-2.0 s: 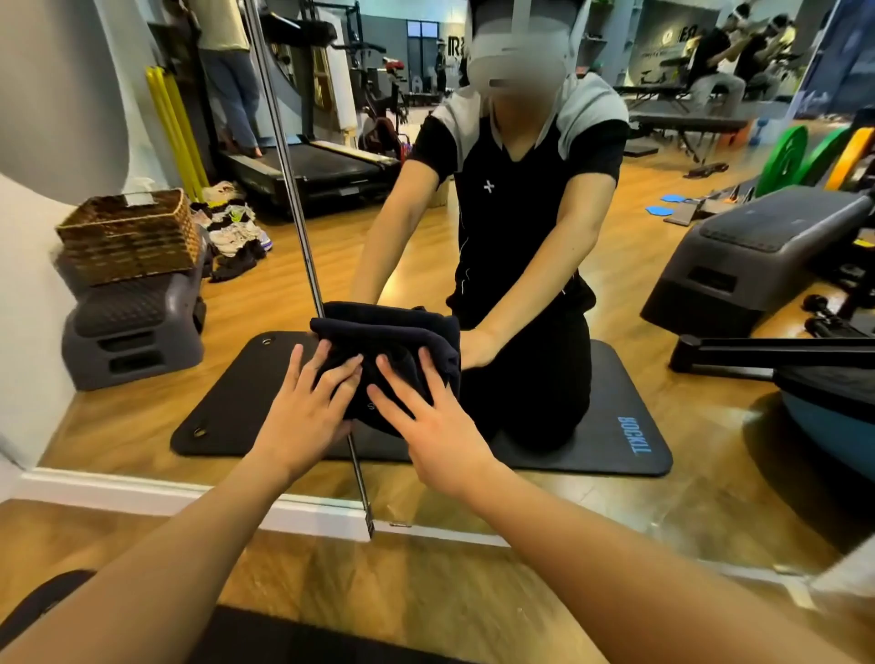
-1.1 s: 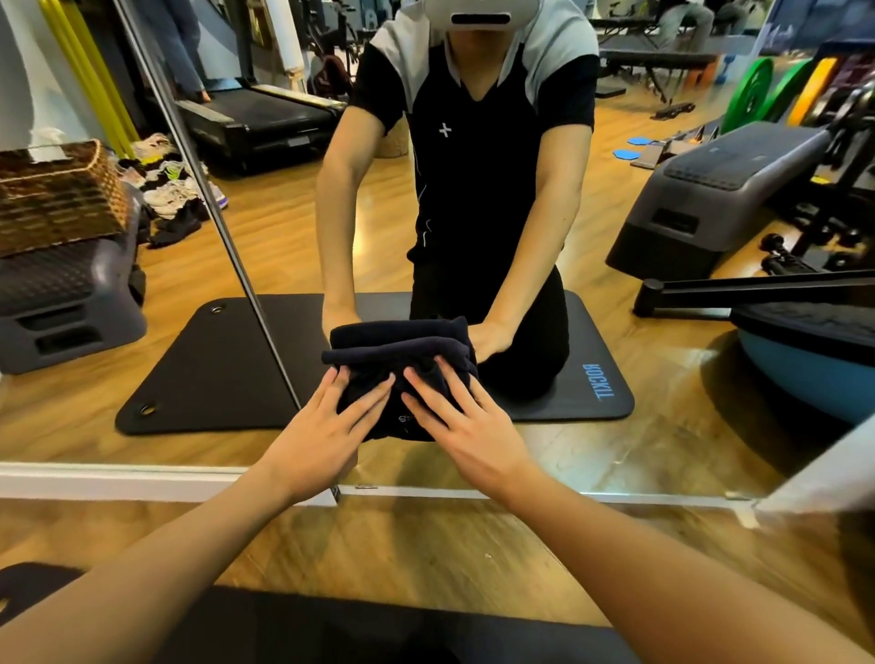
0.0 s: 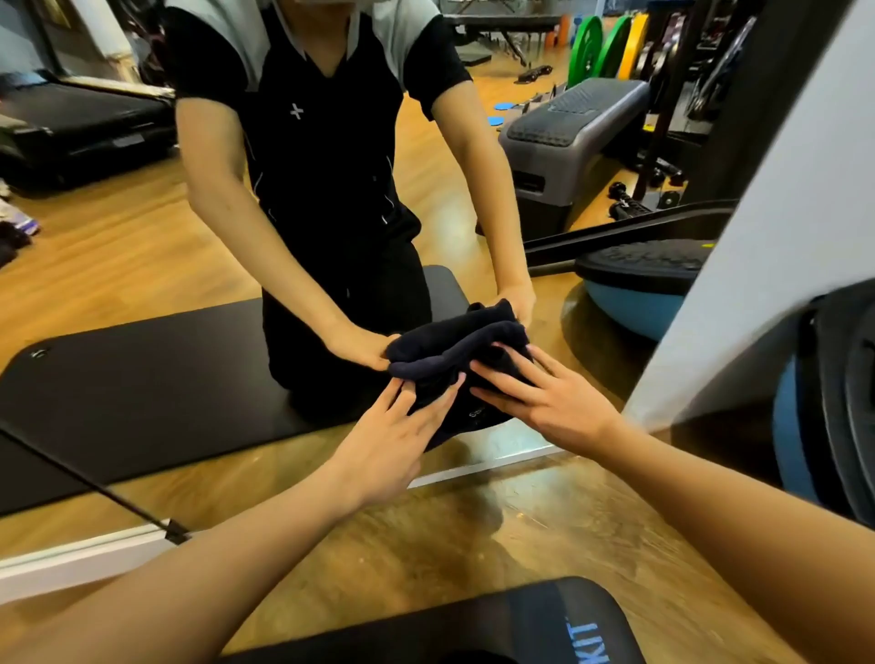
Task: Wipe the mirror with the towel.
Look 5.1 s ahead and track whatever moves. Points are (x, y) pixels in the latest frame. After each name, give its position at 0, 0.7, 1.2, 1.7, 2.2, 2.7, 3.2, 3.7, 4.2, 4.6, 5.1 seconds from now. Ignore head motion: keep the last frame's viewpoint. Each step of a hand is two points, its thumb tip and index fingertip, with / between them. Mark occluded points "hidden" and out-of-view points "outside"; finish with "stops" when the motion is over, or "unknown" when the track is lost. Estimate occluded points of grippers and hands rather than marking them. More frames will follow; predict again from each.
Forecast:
dark navy towel with white logo: (461, 382) (610, 360) (617, 375) (608, 405) (598, 421) (551, 433) (459, 456) (363, 483) (260, 513) (207, 525) (211, 518)
left hand: (418, 450)/(451, 383) (564, 405)/(594, 372) (574, 419)/(614, 395) (561, 447)/(600, 427) (544, 462)/(579, 443) (505, 478)/(540, 449) (414, 509)/(454, 474) (312, 533)/(343, 493) (206, 571)/(246, 529) (162, 587)/(184, 537) (140, 613)/(168, 550)
right hand: (518, 397)/(476, 375) (662, 387)/(624, 360) (660, 412)/(626, 383) (644, 456)/(611, 422) (638, 473)/(603, 436) (586, 473)/(552, 442) (491, 497)/(459, 463) (387, 526)/(357, 490) (271, 561)/(252, 517) (206, 564)/(188, 529) (204, 534)/(198, 522)

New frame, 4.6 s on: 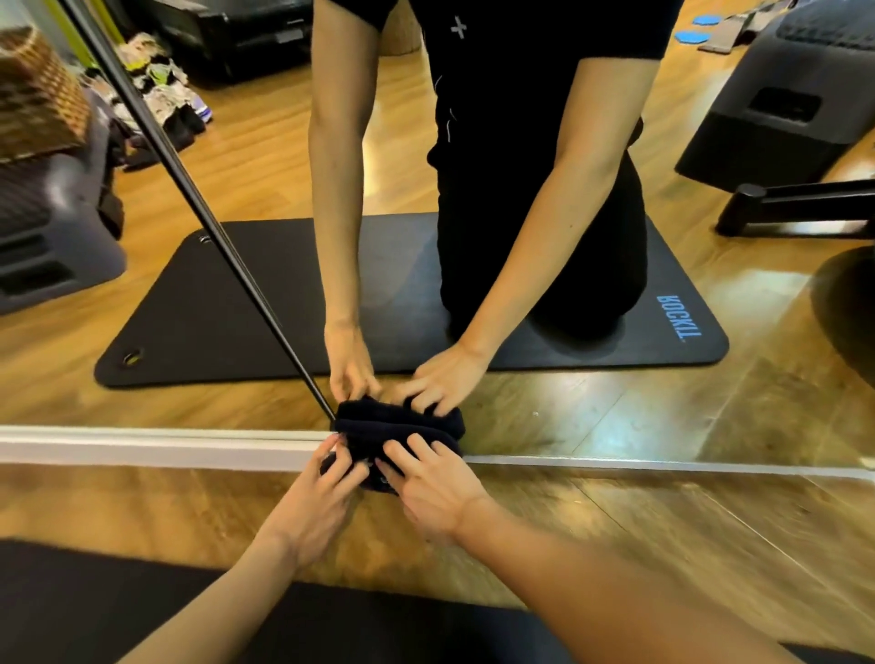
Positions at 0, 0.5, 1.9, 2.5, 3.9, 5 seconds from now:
dark navy towel with white logo: (394, 450) (402, 445) (348, 411) outside hidden hidden
left hand: (347, 503)/(368, 456) (327, 524)/(354, 466) (209, 341)/(247, 366) outside unknown
right hand: (394, 493)/(376, 449) (400, 462)/(392, 446) (401, 302)/(341, 197) (23, 488)/outside unknown

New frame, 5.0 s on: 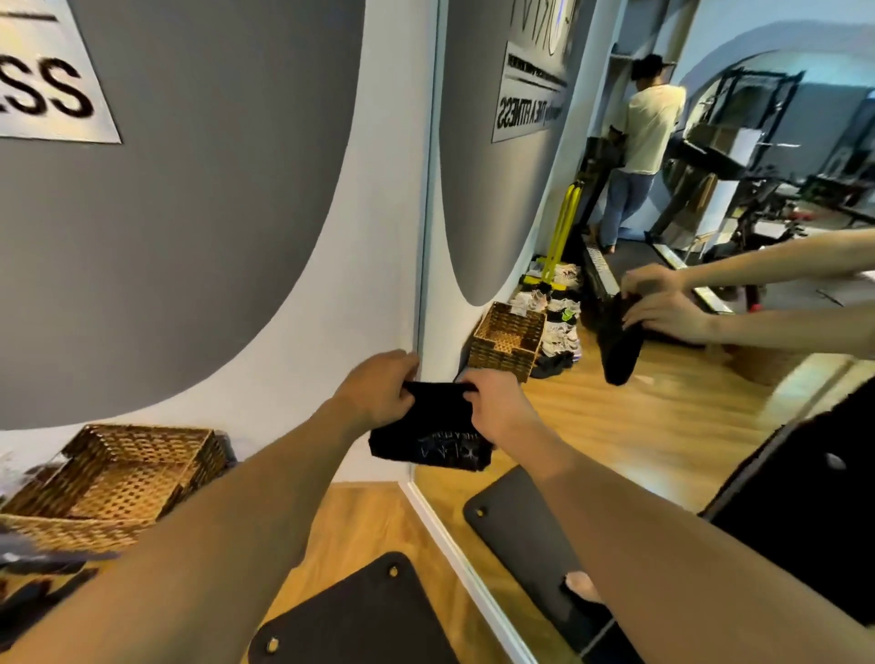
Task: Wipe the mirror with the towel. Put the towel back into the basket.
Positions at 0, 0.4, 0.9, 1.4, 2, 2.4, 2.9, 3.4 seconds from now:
dark navy towel with white logo: (432, 426) (332, 529) outside outside outside (40, 405) (106, 481) (131, 494)
left hand: (405, 394)/(406, 384) (284, 476)/(287, 461) outside outside outside (24, 394)/(25, 386) (96, 470)/(101, 465) (110, 517)/(137, 484)
right hand: (477, 394)/(461, 387) (400, 474)/(370, 454) outside outside outside (71, 391)/(71, 388) (132, 472)/(132, 462) (126, 508)/(146, 479)

